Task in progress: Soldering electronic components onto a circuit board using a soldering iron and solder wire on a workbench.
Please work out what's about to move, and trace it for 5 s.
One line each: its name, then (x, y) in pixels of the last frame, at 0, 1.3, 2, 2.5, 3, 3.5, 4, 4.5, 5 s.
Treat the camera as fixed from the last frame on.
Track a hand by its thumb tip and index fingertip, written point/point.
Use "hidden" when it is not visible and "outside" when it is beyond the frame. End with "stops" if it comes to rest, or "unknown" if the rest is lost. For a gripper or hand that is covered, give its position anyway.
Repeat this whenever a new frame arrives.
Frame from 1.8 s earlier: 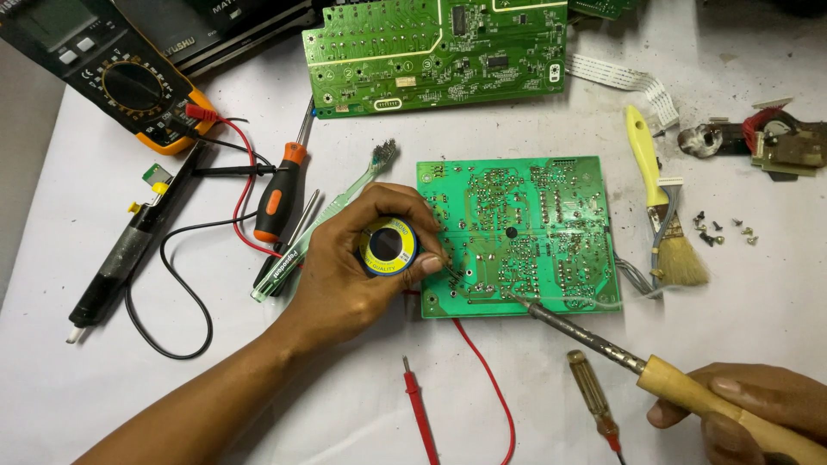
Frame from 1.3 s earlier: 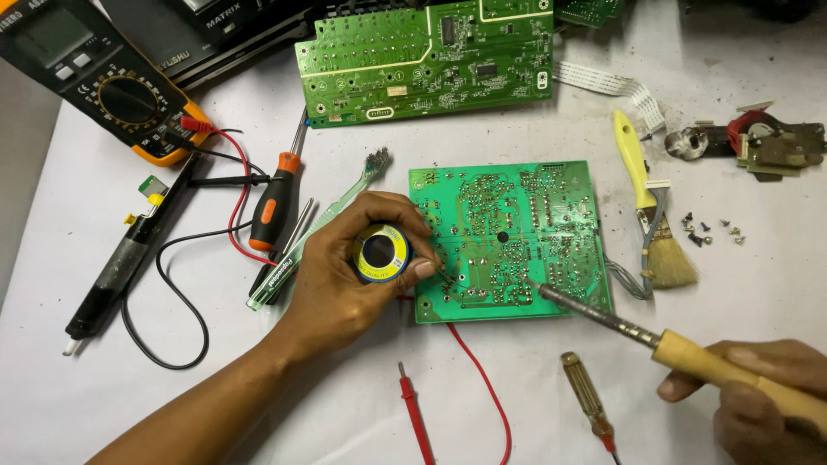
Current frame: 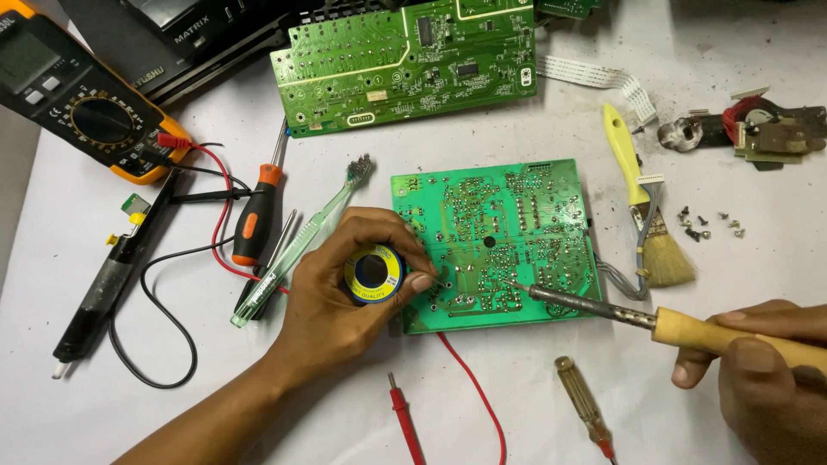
wooden-handled soldering iron: (669, 327) (665, 330) (662, 332) (662, 333) (663, 334) (665, 332) (663, 334) (689, 335) (708, 336)
right hand: (751, 326)/(735, 315) (746, 334)/(733, 323) (741, 335)/(732, 326) (739, 336)/(734, 327) (741, 339)/(734, 334) (742, 343)/(735, 337) (737, 342)/(729, 327) (748, 355)/(749, 330) (776, 341)/(737, 385)

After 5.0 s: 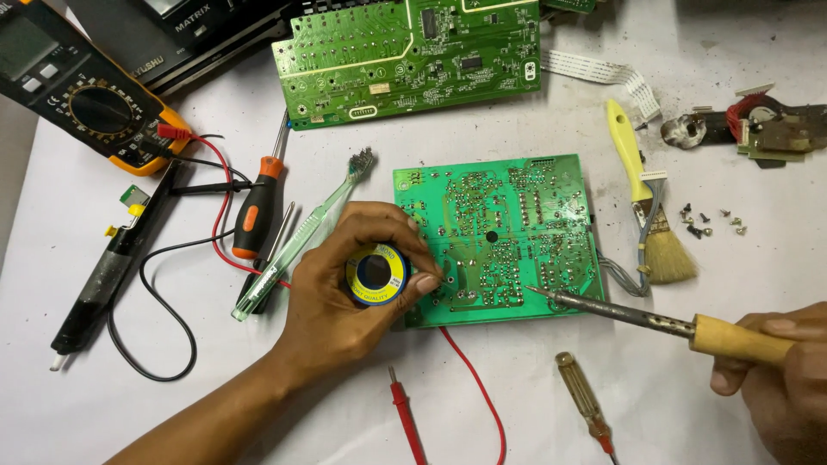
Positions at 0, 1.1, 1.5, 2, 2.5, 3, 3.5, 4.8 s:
wooden-handled soldering iron: (708, 335) (795, 262) outside (712, 345) (781, 333) (804, 306) (782, 310) outside
blue solder wire spool with yellow label: (375, 274) (402, 344) (434, 389) (447, 379) (473, 366) (488, 365) (494, 375) (481, 358)
left hand: (434, 278)/(419, 253) (467, 344)/(452, 324) (502, 387)/(491, 375) (519, 438)/(499, 345) (451, 391)/(508, 326) (464, 387)/(527, 320) (480, 409)/(531, 328) (485, 374)/(520, 317)
right hand: (776, 340)/(737, 384) (805, 295)/(817, 262) (770, 402)/(707, 312) (649, 446)/(613, 368) (698, 433)/(646, 347) (712, 396)/(706, 369) (697, 407)/(651, 321) (686, 398)/(776, 414)

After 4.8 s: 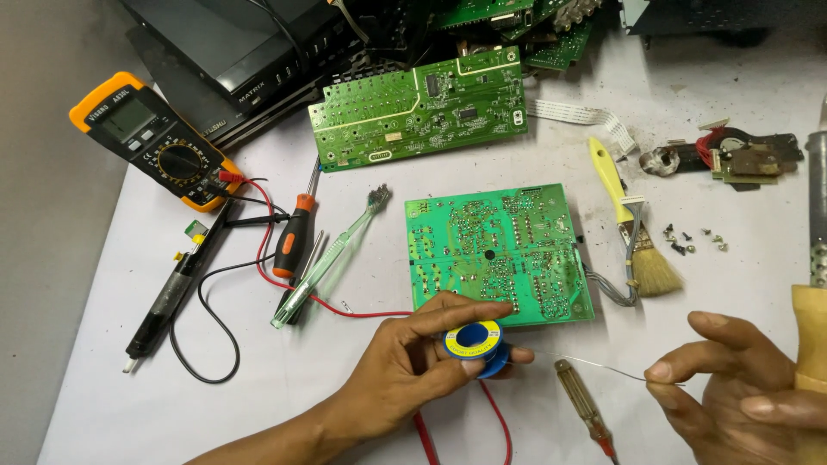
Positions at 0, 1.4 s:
left hand: (479, 359)/(508, 312) (467, 343)/(496, 301)
right hand: (677, 398)/(747, 402) (722, 404)/(759, 368)

